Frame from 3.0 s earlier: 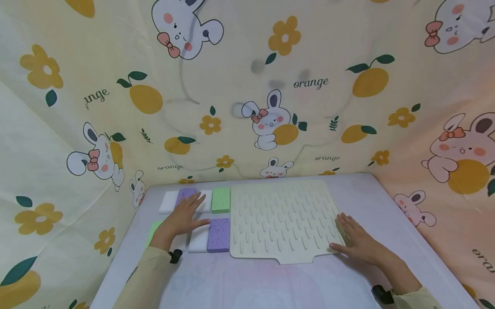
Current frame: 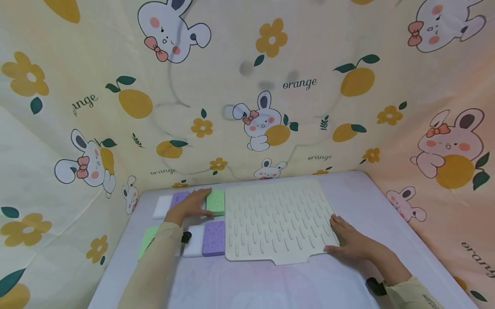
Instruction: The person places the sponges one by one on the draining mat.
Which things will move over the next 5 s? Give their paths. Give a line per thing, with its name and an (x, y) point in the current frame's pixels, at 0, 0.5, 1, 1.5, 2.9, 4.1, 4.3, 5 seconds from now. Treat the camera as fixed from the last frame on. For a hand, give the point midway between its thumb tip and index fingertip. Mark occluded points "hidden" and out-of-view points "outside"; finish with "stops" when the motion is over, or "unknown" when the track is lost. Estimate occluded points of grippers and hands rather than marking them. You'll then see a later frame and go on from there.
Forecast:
green sponge: (216, 202) (213, 202) (214, 197) (223, 195) (256, 194) (274, 196) (277, 197) (284, 194)
left hand: (217, 202) (215, 200) (216, 198) (225, 196) (256, 195) (275, 196) (278, 196) (286, 194)

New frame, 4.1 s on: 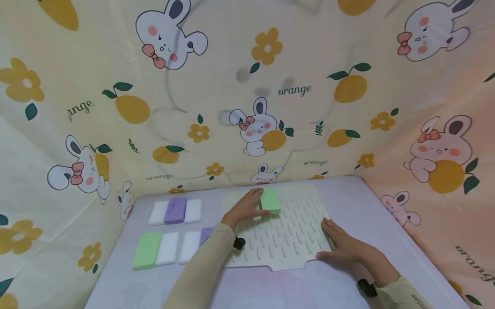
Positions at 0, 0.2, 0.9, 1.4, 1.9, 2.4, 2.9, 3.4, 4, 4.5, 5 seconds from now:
green sponge: (270, 201) (273, 201) (281, 199) (284, 198) (286, 197) (288, 197) stops
left hand: (271, 200) (275, 200) (282, 198) (285, 197) (287, 197) (289, 197) (292, 196) (292, 197) (286, 197) (273, 198) (254, 199)

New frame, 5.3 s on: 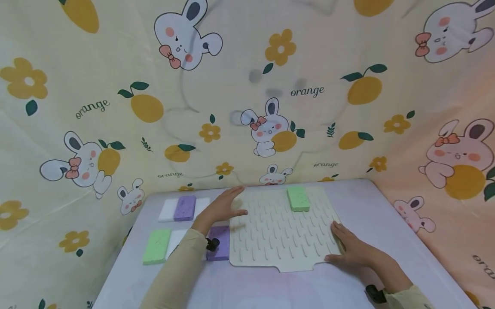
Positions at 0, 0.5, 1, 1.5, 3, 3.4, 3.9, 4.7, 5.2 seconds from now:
white sponge: (202, 207) (202, 207) (202, 207) (202, 207) (204, 209) (205, 208) (212, 204) (228, 201) (240, 200)
left hand: (250, 200) (231, 201) (216, 200) (210, 202) (206, 211) (209, 209) (215, 204) (231, 202) (241, 200)

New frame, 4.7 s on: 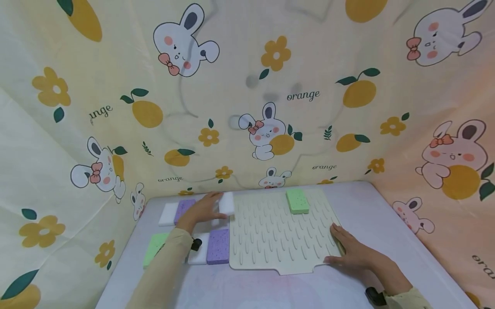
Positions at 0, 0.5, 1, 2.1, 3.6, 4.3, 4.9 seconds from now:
white sponge: (227, 203) (238, 202) (247, 202) (265, 205) (278, 204) stops
left hand: (230, 204) (240, 203) (249, 203) (268, 205) (281, 204) stops

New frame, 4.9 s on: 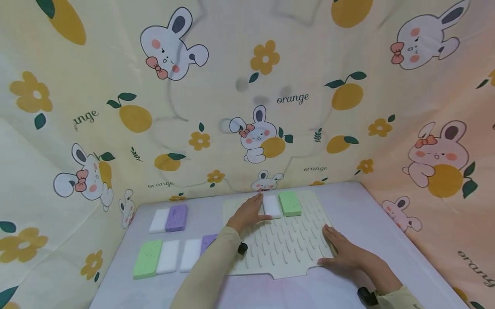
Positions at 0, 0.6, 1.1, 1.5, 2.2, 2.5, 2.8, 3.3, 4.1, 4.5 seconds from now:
left hand: (272, 206) (261, 205) (249, 205) (238, 208) (214, 209) (201, 210) (194, 211) (184, 216) (178, 218) (179, 218)

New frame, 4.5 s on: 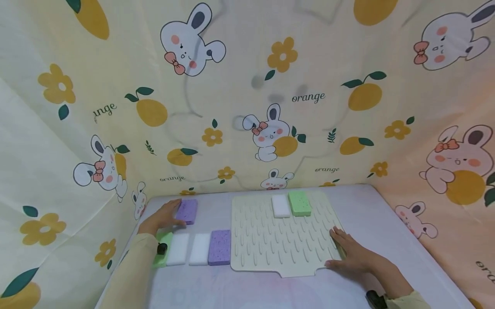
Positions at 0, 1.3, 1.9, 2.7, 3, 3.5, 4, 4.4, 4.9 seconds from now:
purple sponge: (187, 211) (187, 212) (189, 212) (198, 207) (204, 207) (214, 206) (225, 205) (235, 204) (243, 204)
left hand: (188, 212) (190, 212) (192, 212) (202, 208) (208, 207) (216, 207) (227, 206) (237, 205) (246, 205)

